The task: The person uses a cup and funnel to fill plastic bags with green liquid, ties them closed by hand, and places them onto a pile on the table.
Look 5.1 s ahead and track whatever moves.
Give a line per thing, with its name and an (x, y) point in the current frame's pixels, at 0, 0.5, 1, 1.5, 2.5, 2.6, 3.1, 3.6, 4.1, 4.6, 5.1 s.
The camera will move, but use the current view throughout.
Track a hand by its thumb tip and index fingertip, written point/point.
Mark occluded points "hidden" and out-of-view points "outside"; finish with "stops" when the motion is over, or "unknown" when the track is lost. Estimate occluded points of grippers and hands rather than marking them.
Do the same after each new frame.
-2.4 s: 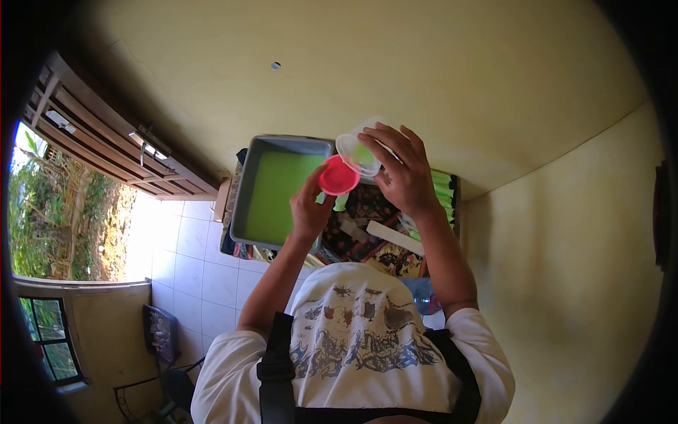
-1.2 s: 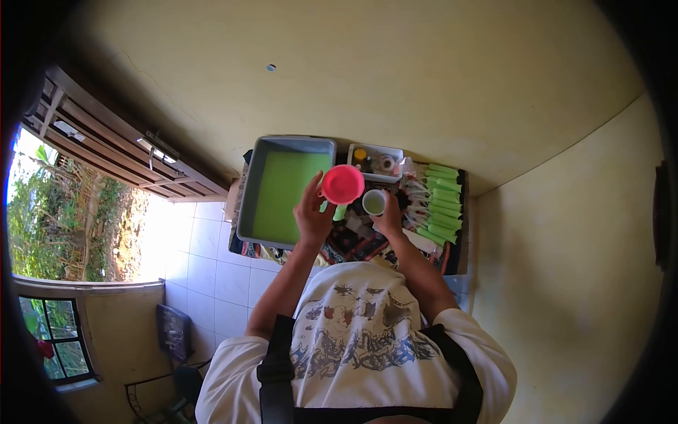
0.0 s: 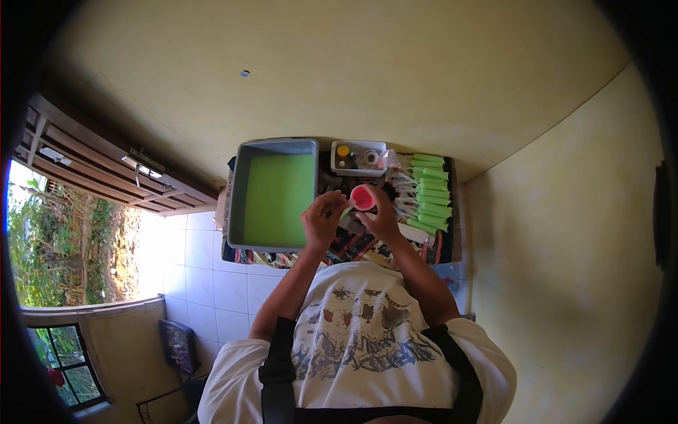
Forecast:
narrow plastic bag: (345, 213) (361, 223) (363, 221) (362, 220) (367, 214) (366, 212) (383, 210) (392, 201) (398, 204) (395, 205) (397, 222)
left hand: (344, 205)/(337, 192) (360, 203)/(356, 191) (362, 198)/(357, 188) (352, 211)/(352, 208) (365, 223)/(361, 209) (361, 219)/(362, 220) (372, 214)/(376, 213) (377, 209)/(383, 220) (395, 206)/(392, 205) (395, 206)/(398, 198) (392, 202)/(388, 196)
right hand: (356, 215)/(368, 185) (357, 224)/(360, 216) (361, 219)/(359, 219) (361, 214)/(361, 218) (367, 204)/(365, 201) (370, 205)/(367, 203) (383, 225)/(380, 224) (410, 213)/(404, 214) (399, 196)/(397, 193) (398, 197)/(396, 190) (391, 206)/(393, 200)

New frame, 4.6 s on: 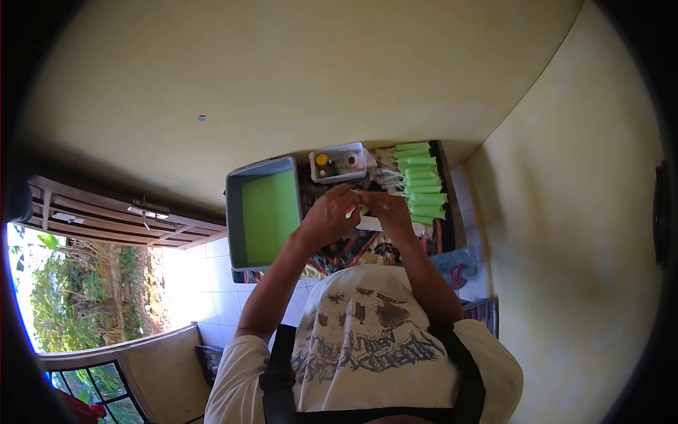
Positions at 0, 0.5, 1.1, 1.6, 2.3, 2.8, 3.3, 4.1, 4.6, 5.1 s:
narrow plastic bag: (357, 211) (367, 226) (356, 219) (345, 209) (335, 213) (335, 206) (352, 203) (378, 200) (416, 165) (413, 163)
left hand: (355, 212)/(357, 203) (355, 208)/(350, 203) (347, 203)/(345, 199) (337, 202)/(343, 207) (333, 203)/(330, 203) (334, 207)/(333, 204) (335, 205)/(335, 199) (369, 189)/(372, 194) (379, 172)/(381, 174) (386, 192)/(387, 192)
right hand: (358, 202)/(359, 194) (359, 211)/(361, 204) (356, 207)/(356, 200) (346, 209)/(348, 200) (340, 205)/(343, 202) (335, 206)/(334, 200) (337, 198)/(335, 194) (382, 209)/(385, 193) (424, 167)/(422, 160) (421, 164)/(419, 155)

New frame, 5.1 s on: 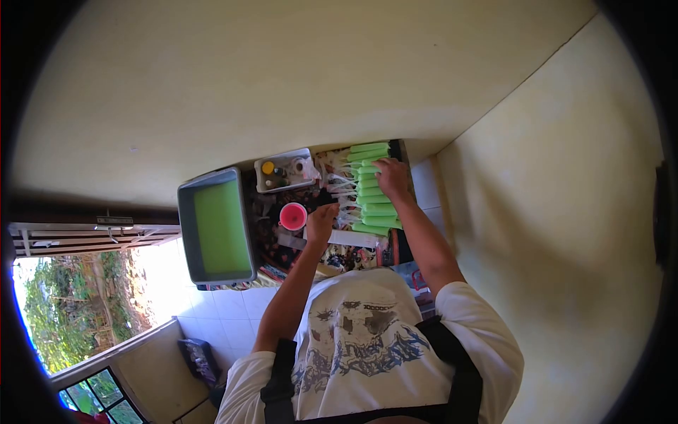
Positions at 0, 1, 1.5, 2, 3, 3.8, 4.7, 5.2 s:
pink plastic funnel: (293, 216) (293, 216) (293, 216) (293, 216) (293, 217) (279, 215) (249, 235) (257, 233)
narrow plastic bag: hidden hidden hidden (277, 260) (256, 256) (251, 259) (247, 266) (238, 279)
left hand: (334, 206)/(336, 204) (270, 257)/(271, 250) (269, 263)/(274, 258) (264, 256)/(264, 247) (250, 253)/(245, 247) (246, 250)/(239, 243) (242, 259)/(236, 251) (245, 263)/(238, 254)
right hand: (377, 172)/(375, 161) (307, 248)/(308, 237) (309, 241)/(311, 239) (284, 252)/(282, 240) (282, 237)/(280, 223) (271, 245)/(267, 238) (236, 273)/(229, 267) (236, 279)/(231, 273)

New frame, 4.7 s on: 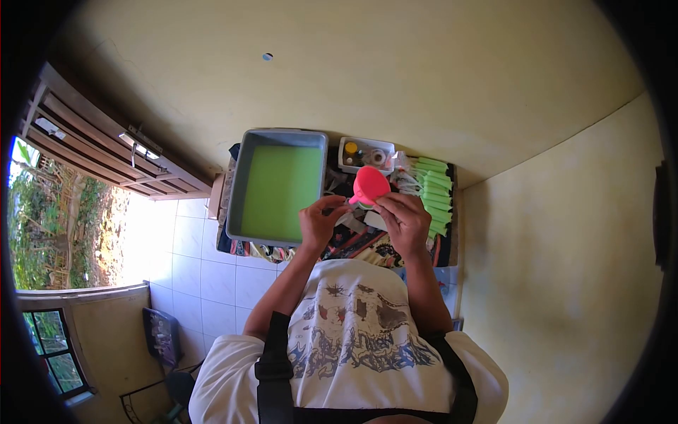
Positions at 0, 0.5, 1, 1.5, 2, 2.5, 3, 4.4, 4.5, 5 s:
pink plastic funnel: (370, 185) (363, 192) (338, 190) (310, 200) (272, 207) (244, 212) (275, 199) (368, 167) stops
clear plastic cup: (369, 198) (369, 198) (369, 198) (367, 196) (294, 180) (279, 203) (310, 169) (399, 147) stops
narrow plastic bag: (349, 217) (351, 222) (345, 221) (319, 231) (288, 232) (257, 233) (285, 227) (368, 195) (366, 196) (361, 196)
left hand: (347, 209)/(341, 199) (351, 212)/(345, 202) (338, 206)/(308, 181) (315, 219)/(284, 197) (281, 224)/(247, 210) (254, 229)/(220, 216) (280, 216)/(249, 194) (369, 185)/(351, 152) (368, 184)/(351, 152) (364, 184)/(345, 154)
right hand: (377, 207)/(379, 197) (372, 214)/(371, 205) (356, 208)/(360, 184) (358, 206)/(380, 184) (298, 192)/(297, 166) (285, 206)/(278, 190) (311, 188)/(322, 150) (403, 166)/(399, 131) stops

